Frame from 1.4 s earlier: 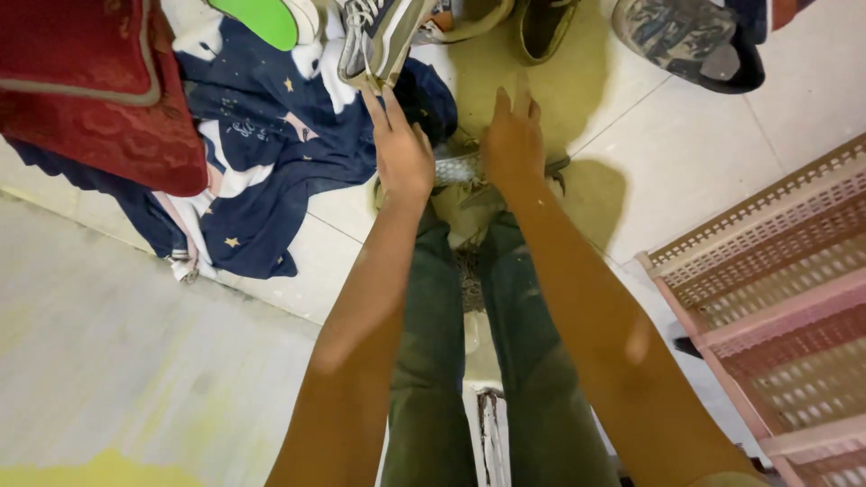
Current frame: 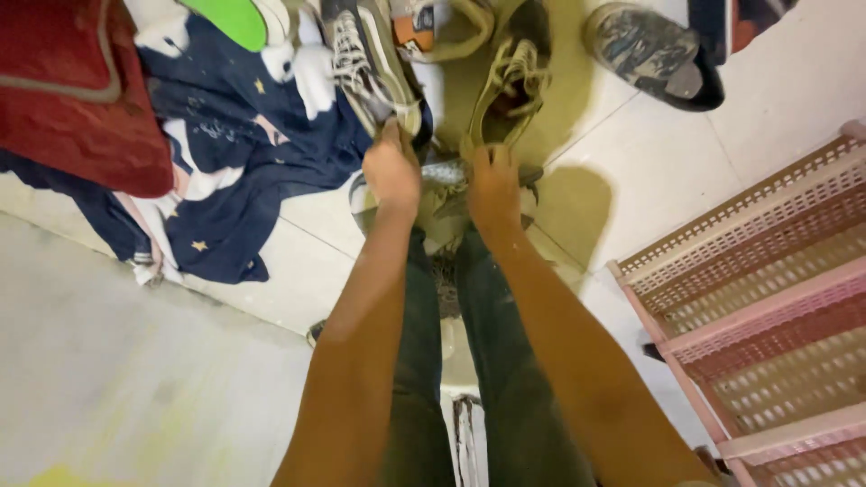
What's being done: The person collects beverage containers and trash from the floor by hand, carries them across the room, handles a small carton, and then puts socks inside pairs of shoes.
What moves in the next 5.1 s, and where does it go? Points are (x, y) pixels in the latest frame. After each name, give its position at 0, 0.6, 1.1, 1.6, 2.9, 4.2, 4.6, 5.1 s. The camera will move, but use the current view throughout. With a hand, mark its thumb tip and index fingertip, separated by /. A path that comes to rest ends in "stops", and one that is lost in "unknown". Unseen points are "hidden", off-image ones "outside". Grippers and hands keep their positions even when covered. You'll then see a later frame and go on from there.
black low-top sneaker with white laces: (372, 68) (391, 266) outside hidden hidden hidden hidden outside
black low-top sneaker with white laces: (511, 78) (448, 340) hidden hidden hidden hidden hidden hidden
left hand: (400, 137)/(397, 125) (404, 297)/(410, 290) outside outside outside unknown
right hand: (477, 168)/(477, 154) (470, 322)/(457, 308) outside outside outside unknown

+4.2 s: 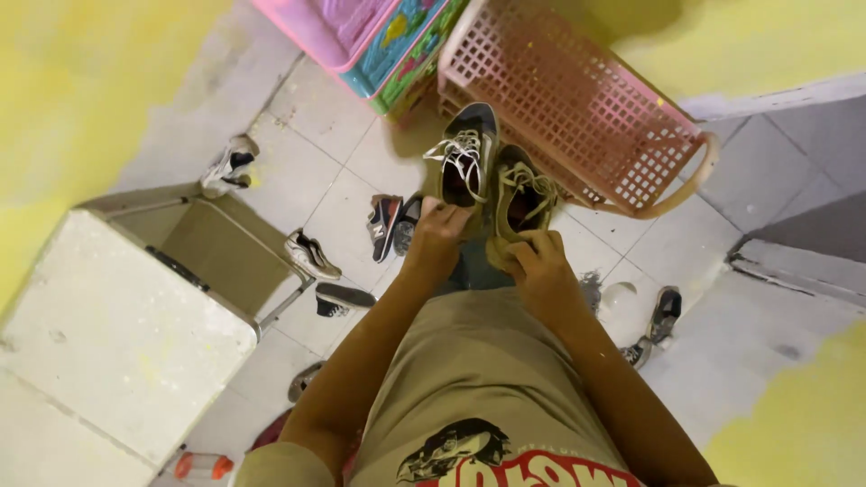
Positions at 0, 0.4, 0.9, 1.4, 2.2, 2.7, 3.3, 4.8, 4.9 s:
black low-top sneaker with white laces: (464, 162) (498, 97) (522, 66) (504, 56) (499, 44) (482, 59) stops
black low-top sneaker with white laces: (522, 200) (555, 136) (577, 101) (590, 71) (552, 62) (556, 39) (533, 40) (519, 7) (519, 7)
left hand: (456, 230)/(473, 212) (478, 171)/(498, 149) (497, 132)/(516, 112) (481, 118)/(495, 99) (468, 112)/(477, 90) (503, 128)/(520, 80) (492, 131)/(509, 101) (466, 77)/(483, 46) (469, 76)/(482, 46)
right hand: (508, 265)/(509, 253) (535, 207)/(537, 197) (553, 166)/(557, 158) (552, 139)/(557, 131) (515, 121)/(519, 115) (520, 117)/(522, 107) (527, 127)/(520, 115) (489, 63)/(496, 35) (487, 63)/(495, 33)

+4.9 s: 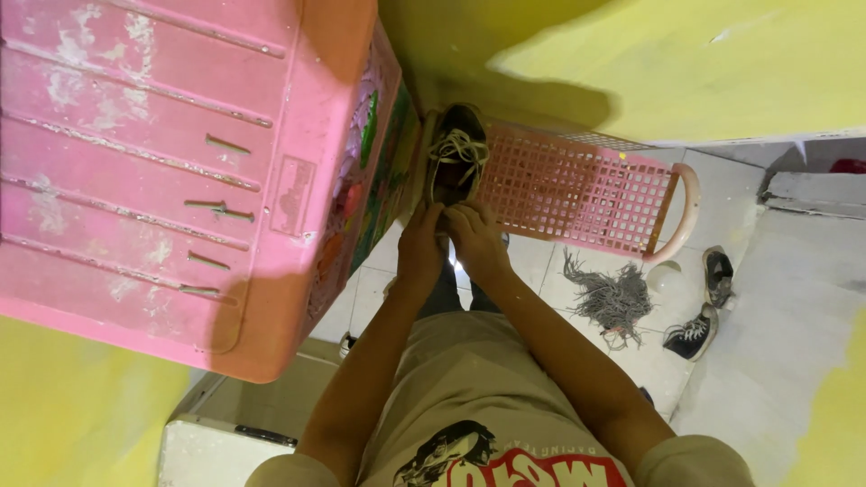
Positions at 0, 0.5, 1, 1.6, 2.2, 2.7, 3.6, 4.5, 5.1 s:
left hand: (440, 232)/(440, 204) (448, 235)/(436, 201) (466, 265)/(461, 241) (497, 316)/(494, 278) (479, 341)/(462, 306) (414, 364)/(387, 336) (449, 396)/(405, 398) (417, 471)/(381, 474) (370, 485)/outside
right hand: (451, 228)/(448, 209) (468, 233)/(465, 202) (500, 262)/(506, 225) (537, 293)/(538, 253) (504, 326)/(499, 284) (439, 345)/(424, 302) (444, 378)/(403, 367) (404, 438)/(367, 435) (354, 450)/(317, 452)

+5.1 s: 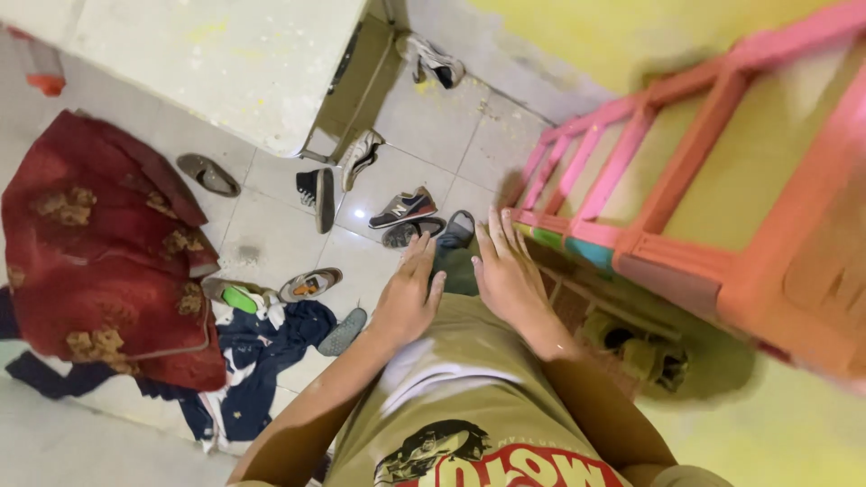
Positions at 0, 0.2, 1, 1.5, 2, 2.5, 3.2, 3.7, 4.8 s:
white sneaker with protruding black sock: (430, 61) (430, 61) (430, 61) (430, 61) (430, 61) (430, 61) (441, 84) (418, 87) (408, 128)
left hand: (441, 277)/(432, 241) (451, 254)/(438, 220) (435, 205)/(427, 177) (412, 180)/(408, 157) (434, 153)/(434, 137) (435, 133)/(434, 121) (434, 138)/(430, 124) (421, 140)/(419, 118) (413, 191)/(418, 182)
right hand: (476, 264)/(481, 224) (486, 235)/(488, 196) (472, 198)/(481, 165) (433, 176)/(442, 152) (446, 158)/(448, 143) (445, 126)/(447, 119) (448, 104)/(450, 104) (429, 130)/(426, 125) (422, 172)/(420, 165)

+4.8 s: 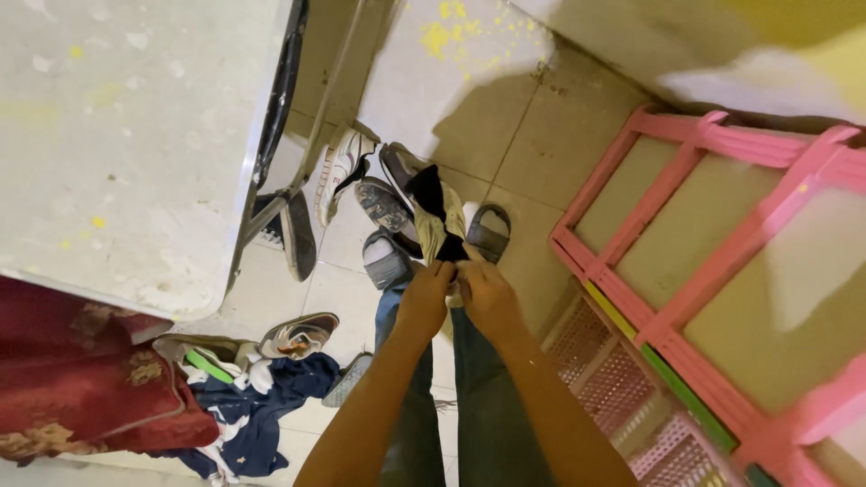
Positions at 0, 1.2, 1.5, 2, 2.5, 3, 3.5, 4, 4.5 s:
white sneaker with protruding black sock: (440, 223) (379, 304) (365, 299) (333, 259) (325, 249) (338, 250) (344, 252) (343, 258) (341, 265)
left hand: (443, 288)/(452, 274) (419, 341)/(421, 332) (418, 333)/(417, 320) (397, 290)/(394, 281) (398, 276)/(389, 273) (398, 263)/(388, 265) (401, 264)/(391, 265) (398, 278)/(390, 278) (397, 282)/(388, 281)
right hand: (462, 277)/(460, 265) (442, 321)/(435, 313) (438, 311)/(430, 305) (404, 266)/(404, 260) (391, 243)/(389, 237) (376, 197)/(374, 180) (365, 168)/(368, 157) (357, 169)/(362, 161) (370, 168)/(378, 162)

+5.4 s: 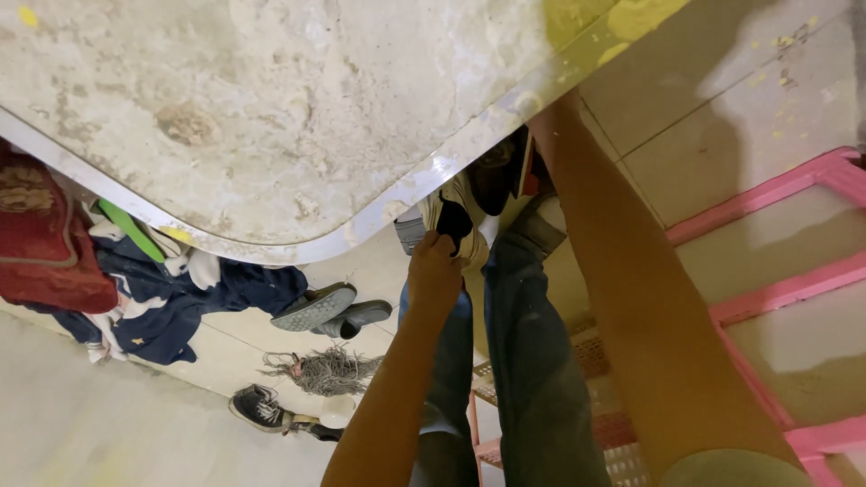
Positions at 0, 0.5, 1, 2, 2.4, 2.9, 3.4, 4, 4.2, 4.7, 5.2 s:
white sneaker with protruding black sock: (453, 216) (445, 211) (452, 188) (431, 285) (453, 395) outside outside outside outside outside outside
white sneaker with black lining: hidden hidden (517, 55) outside outside hidden hidden hidden hidden hidden hidden
left hand: (463, 259)/(452, 251) (457, 260)/(447, 253) (469, 256)/(459, 247) (465, 358)/(461, 352) outside/(471, 476) outside outside outside outside outside outside
right hand: (510, 57)/(522, 51) (521, 86)/(529, 66) (505, 105)/(499, 83) (512, 343)/(506, 304) (545, 467)/(516, 428) outside outside outside outside outside outside

